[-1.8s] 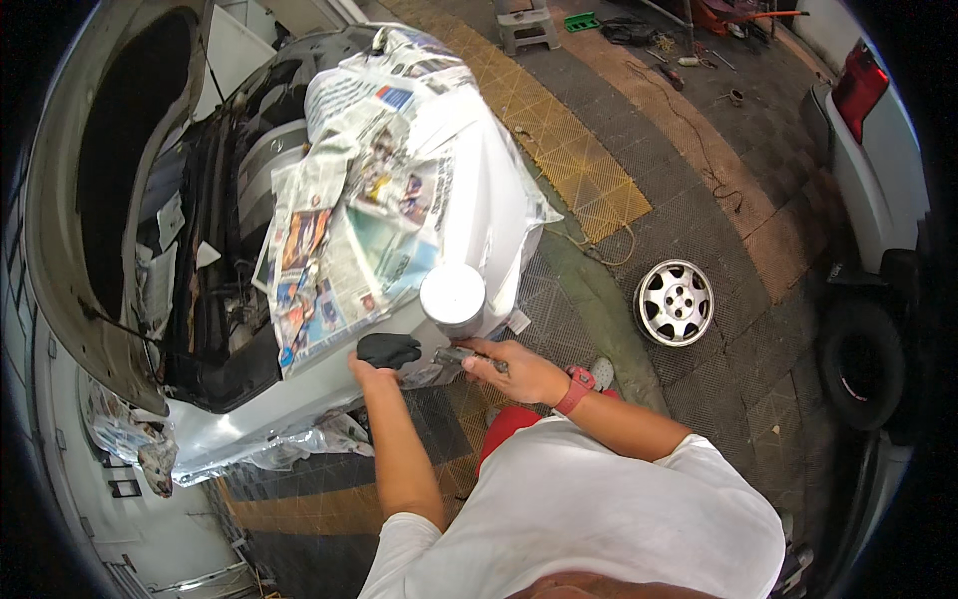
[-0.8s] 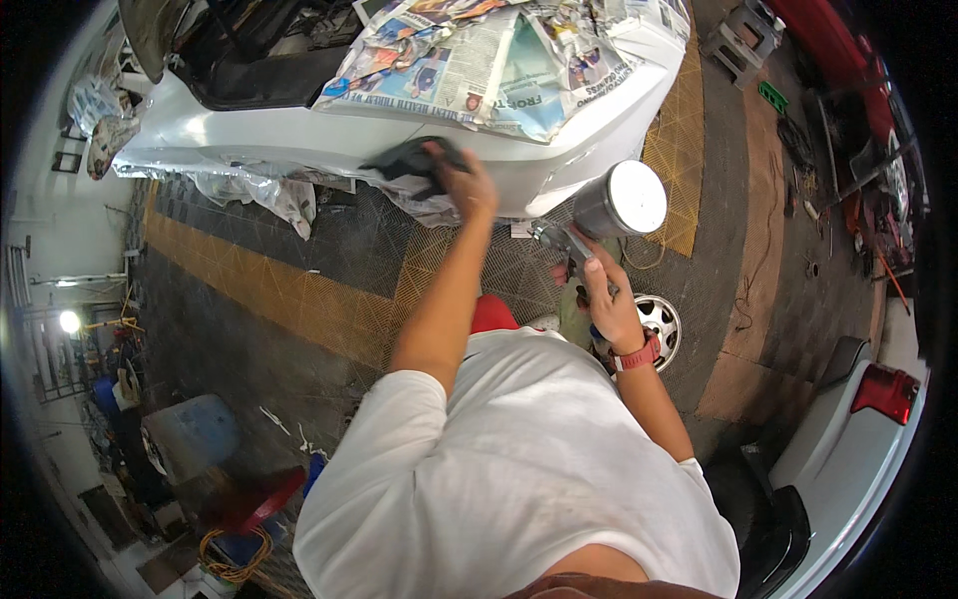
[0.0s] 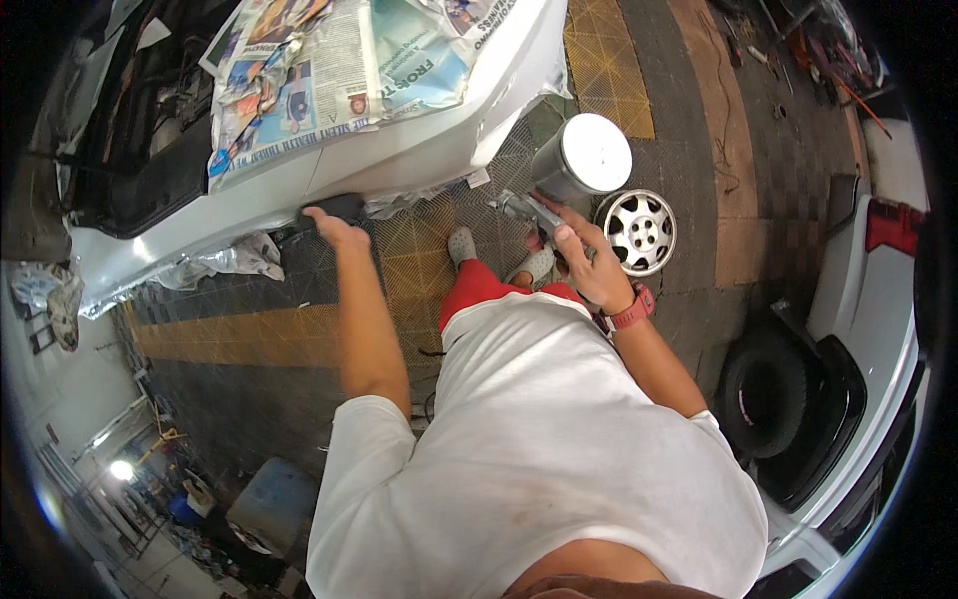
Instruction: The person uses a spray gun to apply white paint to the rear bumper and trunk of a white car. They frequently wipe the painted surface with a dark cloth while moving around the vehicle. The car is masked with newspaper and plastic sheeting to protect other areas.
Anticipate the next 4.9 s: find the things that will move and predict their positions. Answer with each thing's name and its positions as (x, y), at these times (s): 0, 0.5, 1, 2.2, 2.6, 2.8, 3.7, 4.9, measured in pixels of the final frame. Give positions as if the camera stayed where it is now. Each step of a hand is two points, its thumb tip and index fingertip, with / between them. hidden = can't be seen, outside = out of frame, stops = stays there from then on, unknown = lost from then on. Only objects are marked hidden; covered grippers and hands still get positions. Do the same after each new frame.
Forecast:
silver spray gun with paint cup: (558, 177) (613, 193) (630, 210) (595, 180) (600, 170) (603, 172) (613, 157) (603, 160)
dark wiping cloth: (335, 210) (452, 141) (414, 152) (509, 108) (529, 74) (552, 4) (536, 80) (498, 66)
left hand: (302, 209)/(324, 196) (379, 162)/(406, 138) (409, 180)/(422, 147) (517, 131)/(523, 121) (526, 65)/(520, 60) outside (532, 70)/(541, 64) (485, 72)/(483, 63)
right hand: (558, 225)/(537, 200) (603, 234)/(588, 206) (616, 241)/(607, 221) (582, 192)/(584, 186) (587, 184)/(585, 177) (591, 185)/(588, 178) (598, 169)/(598, 160) (597, 194)/(578, 180)

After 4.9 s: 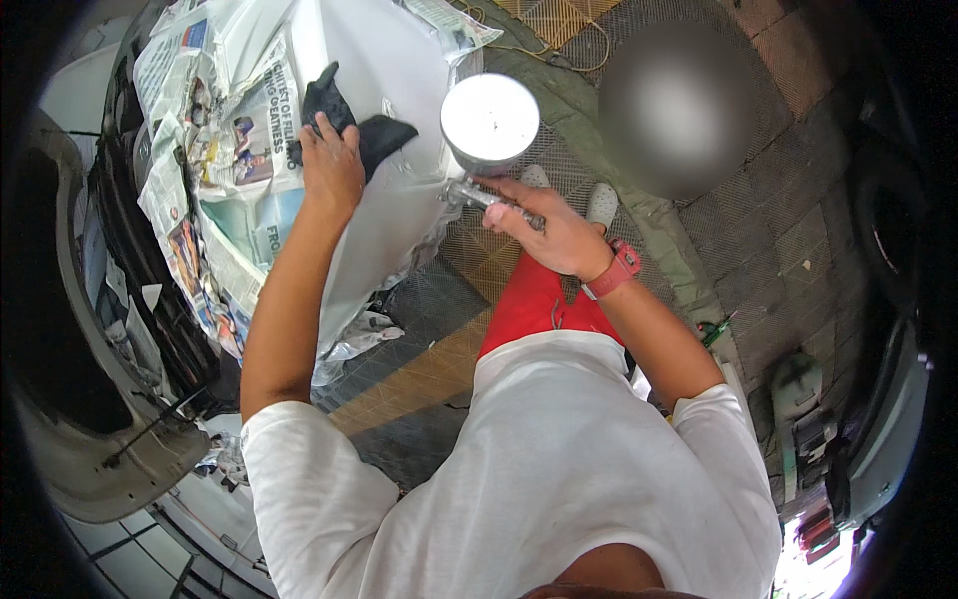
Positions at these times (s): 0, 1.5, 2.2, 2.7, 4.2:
silver spray gun with paint cup: (485, 150) (473, 286) (399, 383) (306, 418) (251, 443)
dark wiping cloth: (350, 126) (594, 399) (576, 431) (485, 461) hidden
left hand: (344, 145)/(338, 136) (590, 421)/(587, 419) (580, 441)/(589, 442) (479, 463)/(496, 463) (356, 521)/(358, 523)
right hand: (491, 212)/(483, 189) (485, 316)/(495, 294) (413, 399)/(413, 380) (317, 425)/(316, 414) (253, 446)/(257, 439)

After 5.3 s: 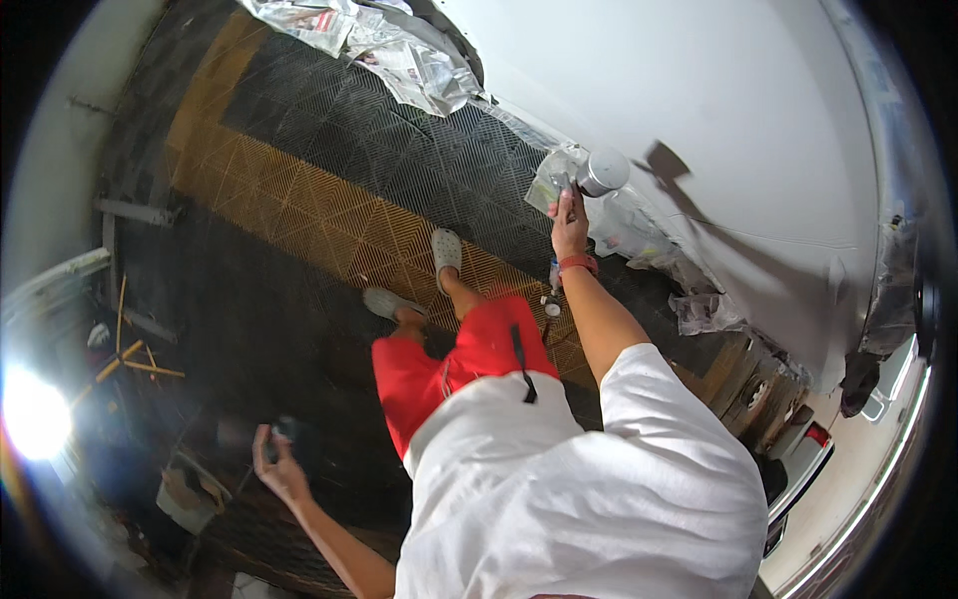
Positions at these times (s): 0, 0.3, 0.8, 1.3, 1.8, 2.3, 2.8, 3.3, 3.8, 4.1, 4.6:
silver spray gun with paint cup: (587, 180) (528, 135) (631, 205) (552, 150) (386, 17) (512, 143) (540, 158) (653, 241) (697, 288) (717, 316) (718, 320)
dark wiping cloth: (277, 437) (319, 406) (291, 366) (289, 377) (213, 327) (163, 286) (323, 340) (413, 419) (498, 447) (544, 422) (578, 376)
left hand: (280, 443)/(265, 431) (325, 406)/(318, 396) (294, 365)/(285, 356) (299, 376)/(287, 365) (280, 389)/(281, 389) (164, 270)/(159, 270) (325, 341)/(313, 328) (419, 419)/(405, 413) (500, 441)/(487, 435) (549, 421)/(537, 416) (583, 372)/(571, 363)
right hand: (564, 192)/(570, 183) (505, 144)/(513, 138) (621, 196)/(618, 200) (529, 161)/(535, 154) (347, 61)/(355, 65) (482, 135)/(489, 127) (545, 162)/(517, 150) (661, 243)/(644, 225) (702, 290)/(689, 275) (722, 317)/(713, 304) (723, 323)/(712, 307)

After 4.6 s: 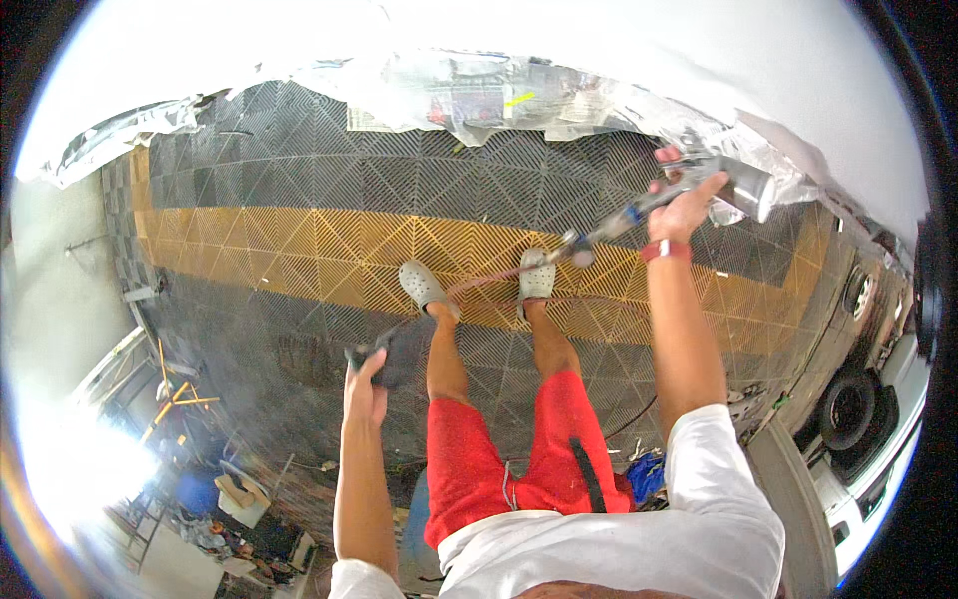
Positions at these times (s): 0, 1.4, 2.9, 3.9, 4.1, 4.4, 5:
silver spray gun with paint cup: (716, 175) (605, 218) (146, 361) (98, 259) (94, 248) (97, 226) (64, 153)
dark wiping cloth: (382, 356) (397, 16) (260, 400) (181, 352) (187, 358) (195, 340) (184, 360)
left hand: (378, 351)/(374, 337) (387, 6)/outside (215, 383)/(218, 354) (156, 313)/(161, 305) (159, 311)/(164, 303) (168, 294)/(174, 283) (181, 362)/(208, 298)
right hand: (727, 176)/(693, 149) (612, 262)/(570, 221) unknown

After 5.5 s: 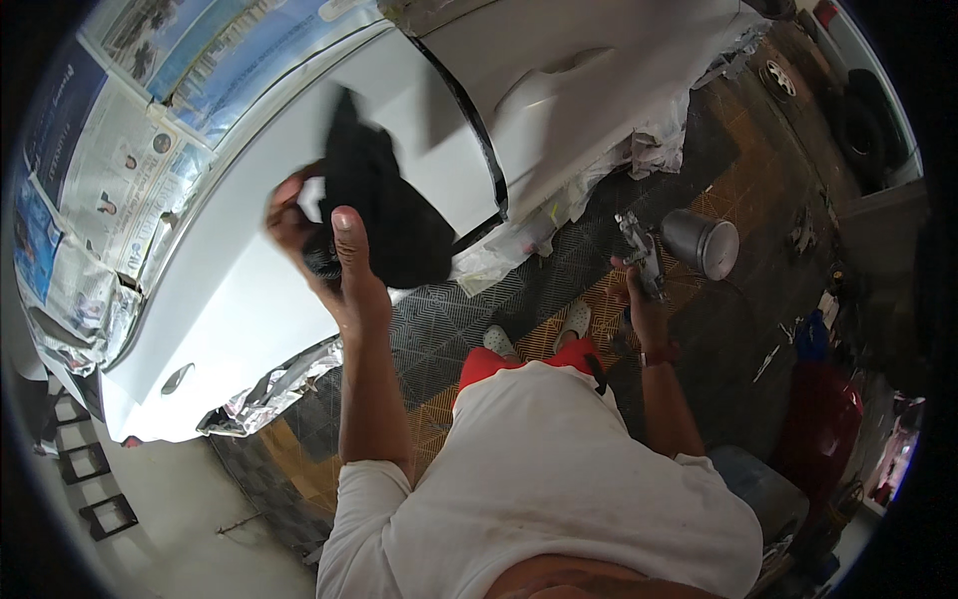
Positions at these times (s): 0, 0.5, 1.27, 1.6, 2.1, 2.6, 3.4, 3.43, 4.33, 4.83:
silver spray gun with paint cup: (674, 246) (650, 289) (639, 281) (641, 279) (631, 272) (625, 278) (651, 304) (654, 307) (607, 335) (647, 317)
dark wiping cloth: (377, 202) (428, 122) (432, 114) (436, 147) (424, 109) (435, 119) (462, 175) (465, 178) (434, 126) (412, 120)
left hand: (358, 206)/(320, 184) (423, 126)/(419, 94) (393, 95)/(410, 97) (388, 110)/(406, 111) (401, 97)/(391, 72) (409, 113)/(397, 112) (451, 183)/(451, 179) (451, 187)/(452, 182) (414, 115)/(406, 108) (387, 121)/(373, 115)
right hand: (628, 269)/(616, 261) (619, 313)/(616, 303) (610, 310)/(603, 307) (610, 308)/(604, 301) (600, 303)/(595, 302) (597, 308)/(590, 307) (619, 324)/(610, 322) (621, 326)/(612, 325) (561, 350)/(575, 335) (604, 332)/(614, 313)

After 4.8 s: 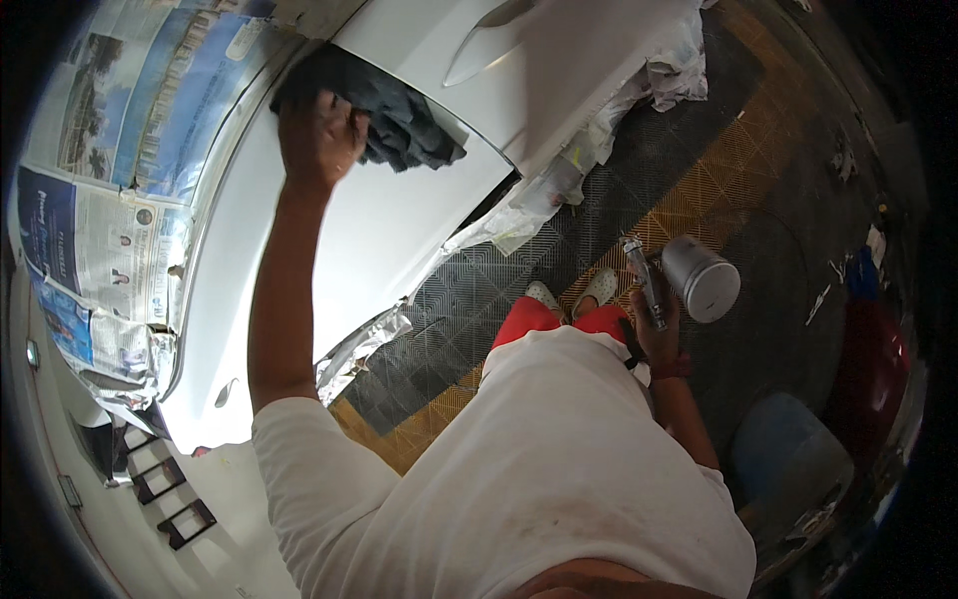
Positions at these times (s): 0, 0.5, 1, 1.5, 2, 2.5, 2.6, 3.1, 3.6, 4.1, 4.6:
silver spray gun with paint cup: (678, 279) (662, 278) (592, 275) (636, 257) (693, 231) (682, 239) (680, 245) (688, 242) (685, 256) (671, 279) (615, 331)
dark wiping cloth: (380, 109) (365, 107) (388, 127) (350, 131) (361, 148) (394, 140) (394, 138) (396, 130) (388, 134) (428, 156) (471, 189)
left hand: (354, 118)/(338, 116) (338, 105)/(331, 87) (372, 143)/(365, 135) (325, 148)/(300, 115) (375, 161)/(352, 152) (383, 92)/(333, 89) (381, 94)/(331, 84) (397, 118)/(363, 98) (374, 96)/(335, 70) (414, 145)/(435, 110) (474, 168)/(480, 160)
right hand: (632, 298)/(643, 274) (621, 296)/(628, 275) (551, 285)/(568, 261) (598, 273)/(603, 254) (650, 255)/(648, 237) (639, 269)/(636, 250) (637, 274)/(636, 255) (643, 265)/(641, 247) (642, 277)/(641, 259) (625, 293)/(629, 275) (574, 335)/(592, 319)

